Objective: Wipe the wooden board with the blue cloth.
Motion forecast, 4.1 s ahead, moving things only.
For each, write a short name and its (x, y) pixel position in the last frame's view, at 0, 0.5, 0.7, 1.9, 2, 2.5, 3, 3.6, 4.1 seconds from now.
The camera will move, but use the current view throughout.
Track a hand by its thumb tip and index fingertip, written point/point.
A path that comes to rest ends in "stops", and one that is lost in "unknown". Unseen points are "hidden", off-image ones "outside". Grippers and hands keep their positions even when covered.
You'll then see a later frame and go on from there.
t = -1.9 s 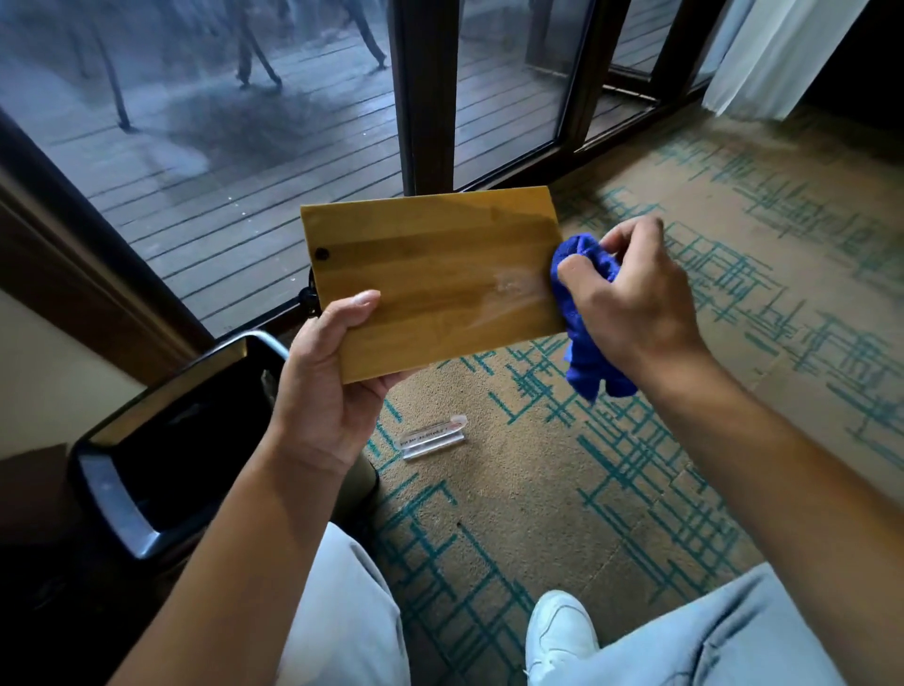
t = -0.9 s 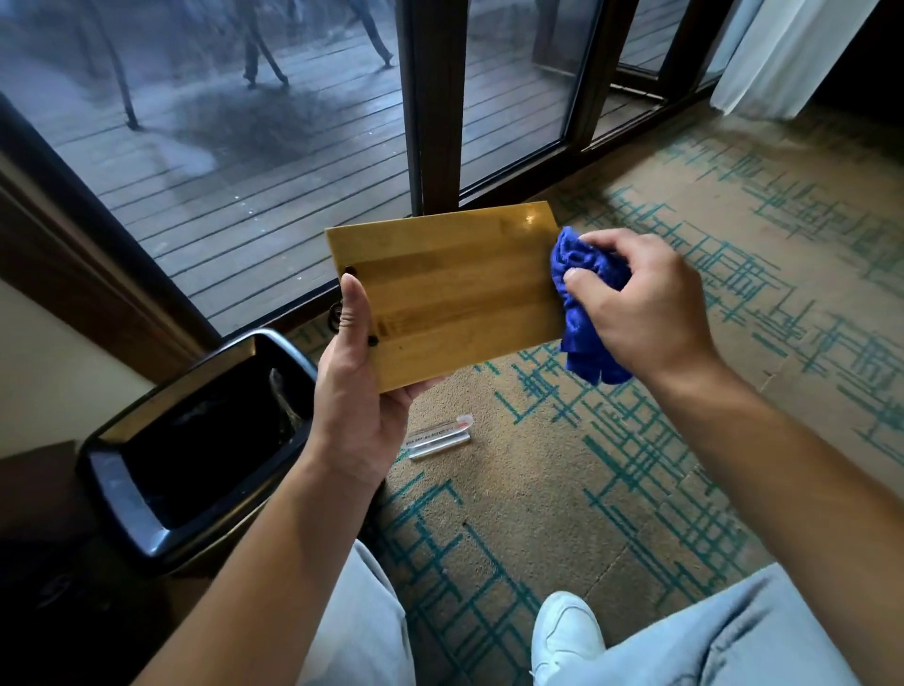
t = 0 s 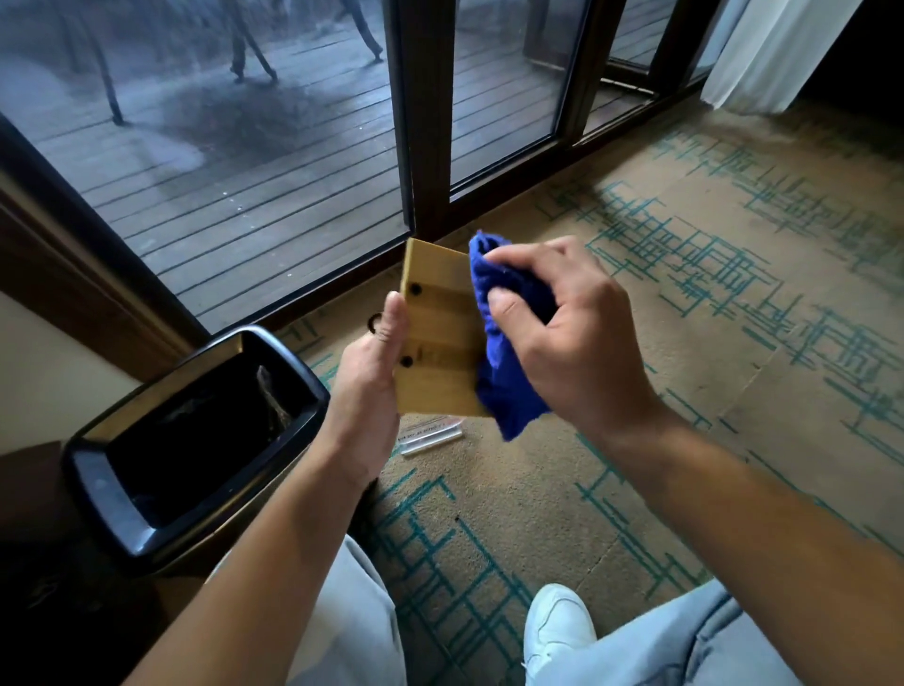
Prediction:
wooden board: (459, 332) (472, 334) (469, 344) (543, 430) (545, 431) (526, 438) (528, 455) stops
blue cloth: (504, 337) (526, 338) (580, 340) (635, 548) (633, 546) (613, 525) (616, 512) (640, 431) (601, 404)
left hand: (398, 300)/(451, 317) (410, 302)/(443, 330) (403, 319)/(410, 329) (527, 386)/(534, 378) (529, 384)/(538, 376) (494, 394)/(513, 381) (514, 408)/(523, 376) (622, 438)/(630, 447) (565, 377)/(583, 373)
right hand: (498, 286)/(490, 255) (514, 295)/(521, 266) (567, 290)/(569, 275) (619, 515)/(621, 498) (617, 515)/(620, 496) (598, 495)/(600, 479) (600, 484)/(602, 468) (656, 412)/(649, 387) (632, 383)/(607, 379)

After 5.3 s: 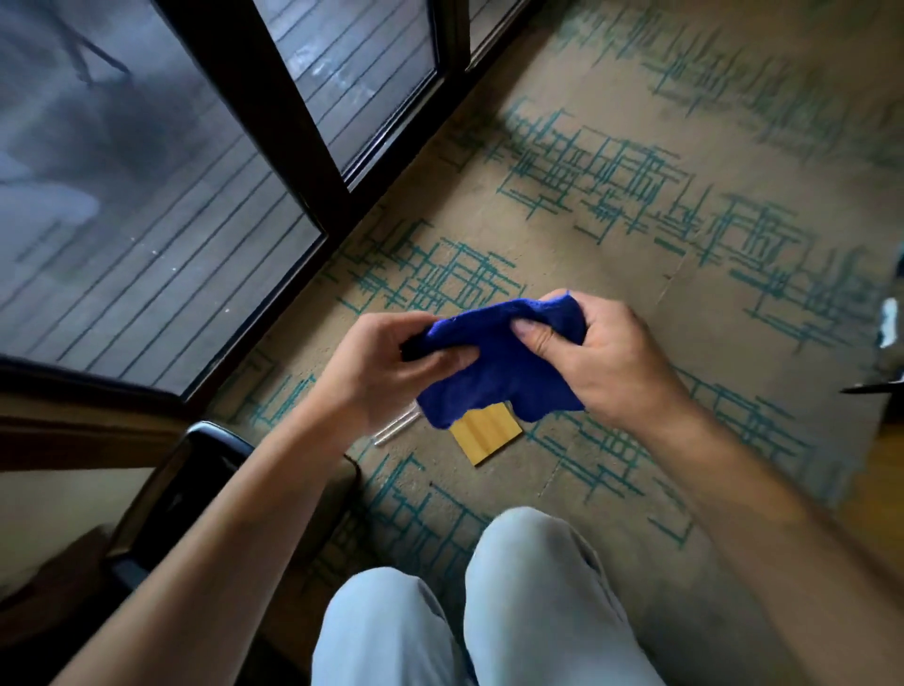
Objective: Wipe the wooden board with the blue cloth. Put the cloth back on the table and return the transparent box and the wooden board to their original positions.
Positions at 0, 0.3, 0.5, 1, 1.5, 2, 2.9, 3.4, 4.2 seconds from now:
blue cloth: (497, 361) (467, 259) (143, 245) hidden hidden outside outside outside outside
left hand: (474, 354)/(473, 348) (333, 190)/(335, 117) unknown
right hand: (513, 321)/(518, 329) (497, 113)/(480, 118) unknown

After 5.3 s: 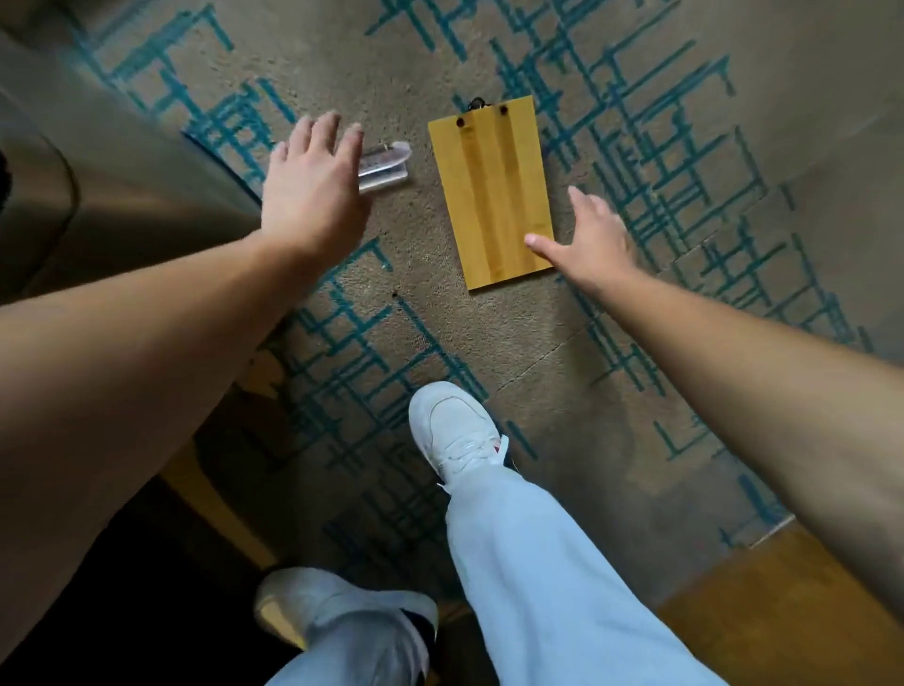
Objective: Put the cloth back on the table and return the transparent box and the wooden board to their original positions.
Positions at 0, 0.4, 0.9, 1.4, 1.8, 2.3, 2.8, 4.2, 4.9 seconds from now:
wooden board: (493, 192) (492, 191) (481, 193) (643, 96) hidden hidden hidden hidden hidden
transparent acrylic box with no-smoking sign: (376, 167) (370, 169) (363, 172) outside hidden hidden hidden hidden hidden
left hand: (362, 193)/(350, 120) (346, 160)/(341, 142) (339, 163)/(329, 169) outside unknown
right hand: (527, 235)/(577, 189) (500, 220)/(558, 192) (489, 225)/(511, 220) (694, 119)/(685, 101) unknown

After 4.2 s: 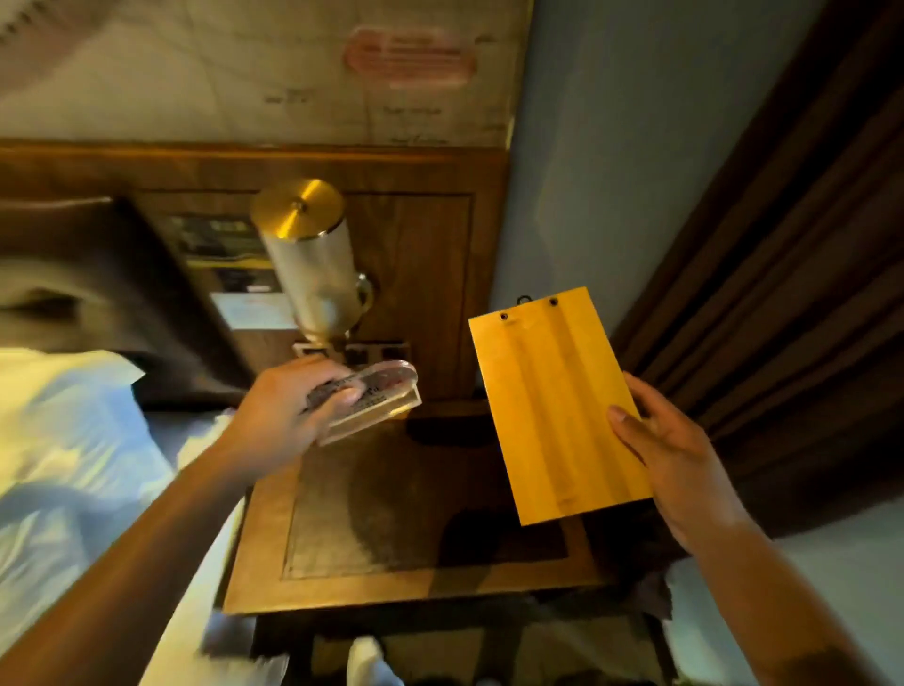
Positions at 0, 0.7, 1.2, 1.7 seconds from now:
wooden board: (561, 406) (458, 460) (453, 459) (446, 468)
transparent acrylic box with no-smoking sign: (364, 399) (361, 465) (375, 460) (378, 461)
left hand: (359, 395)/(362, 392) (353, 462)/(355, 457) (369, 455)/(369, 452) (371, 456)/(371, 451)
right hand: (618, 413)/(608, 375) (483, 458)/(488, 435) (471, 459)/(477, 443) (465, 477)/(476, 455)

